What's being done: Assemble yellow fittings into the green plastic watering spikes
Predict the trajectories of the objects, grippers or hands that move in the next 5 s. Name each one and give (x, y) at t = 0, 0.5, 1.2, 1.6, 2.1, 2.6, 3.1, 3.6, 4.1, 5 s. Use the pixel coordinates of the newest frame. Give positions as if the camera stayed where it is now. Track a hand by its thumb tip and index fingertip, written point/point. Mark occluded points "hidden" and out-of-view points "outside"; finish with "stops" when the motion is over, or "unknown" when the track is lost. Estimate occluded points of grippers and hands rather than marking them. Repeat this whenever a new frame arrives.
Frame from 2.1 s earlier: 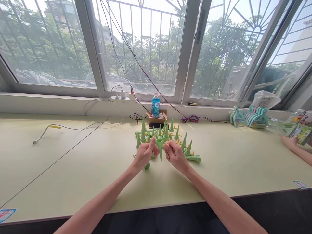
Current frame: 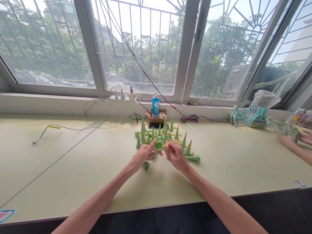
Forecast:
left hand: (156, 140)/(161, 157) (159, 143)/(151, 155) (163, 149)/(162, 148) (162, 149)/(161, 145) (163, 147)/(162, 145) (164, 149)/(163, 146) (164, 149)/(163, 146) (164, 148)/(163, 145) (164, 148)/(164, 146) (161, 150)/(164, 144)

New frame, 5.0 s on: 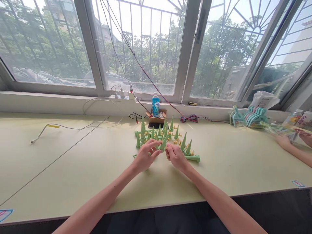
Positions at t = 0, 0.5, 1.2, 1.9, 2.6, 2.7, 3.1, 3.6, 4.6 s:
left hand: (161, 150)/(164, 144) (157, 140)/(155, 155) (161, 144)/(158, 160) (164, 151)/(156, 159) (160, 144)/(159, 151) (157, 140)/(157, 154) (157, 140)/(159, 161) (159, 141)/(162, 160) (164, 151)/(159, 155)

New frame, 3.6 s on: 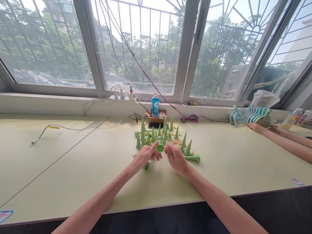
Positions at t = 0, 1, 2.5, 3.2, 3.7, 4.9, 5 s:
left hand: (159, 141)/(162, 160) (164, 151)/(159, 155) (160, 143)/(159, 161) (161, 145)/(159, 160) (163, 150)/(157, 157) (163, 151)/(159, 150) (163, 150)/(160, 149)

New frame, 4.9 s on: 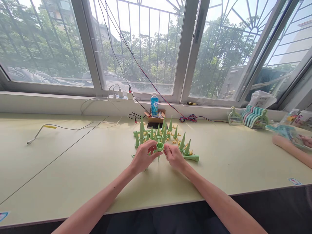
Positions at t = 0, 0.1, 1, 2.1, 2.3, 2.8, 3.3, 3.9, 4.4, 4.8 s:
left hand: (162, 151)/(158, 150) (162, 150)/(159, 149) (158, 141)/(158, 160) (162, 146)/(150, 157) (162, 147)/(155, 157) (163, 151)/(160, 152) (162, 152)/(160, 150) (156, 140)/(155, 159) (160, 144)/(156, 161) (161, 147)/(157, 161)

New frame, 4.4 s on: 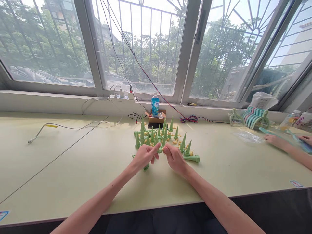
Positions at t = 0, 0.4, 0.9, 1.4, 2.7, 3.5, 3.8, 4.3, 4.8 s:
left hand: (160, 144)/(157, 162) (162, 147)/(157, 162) (163, 152)/(155, 157) (162, 153)/(158, 155) (156, 140)/(157, 155) (159, 141)/(162, 161) (160, 141)/(163, 161) (160, 145)/(155, 160) (163, 152)/(164, 152)

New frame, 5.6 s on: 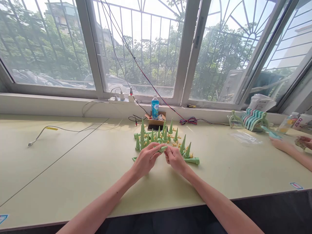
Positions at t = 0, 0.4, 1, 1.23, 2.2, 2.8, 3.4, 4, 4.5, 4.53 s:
small yellow valve fitting: (165, 151) (164, 150) (163, 150) (162, 151) stops
left hand: (160, 152)/(166, 144) (161, 149)/(163, 145) (160, 148)/(164, 147) (160, 149)/(163, 149) (160, 152)/(155, 160) stops
right hand: (165, 146)/(167, 156) (165, 144)/(168, 155) (163, 148)/(166, 157) (164, 149)/(166, 158) (162, 155)/(168, 161) (158, 155)/(166, 161) stops

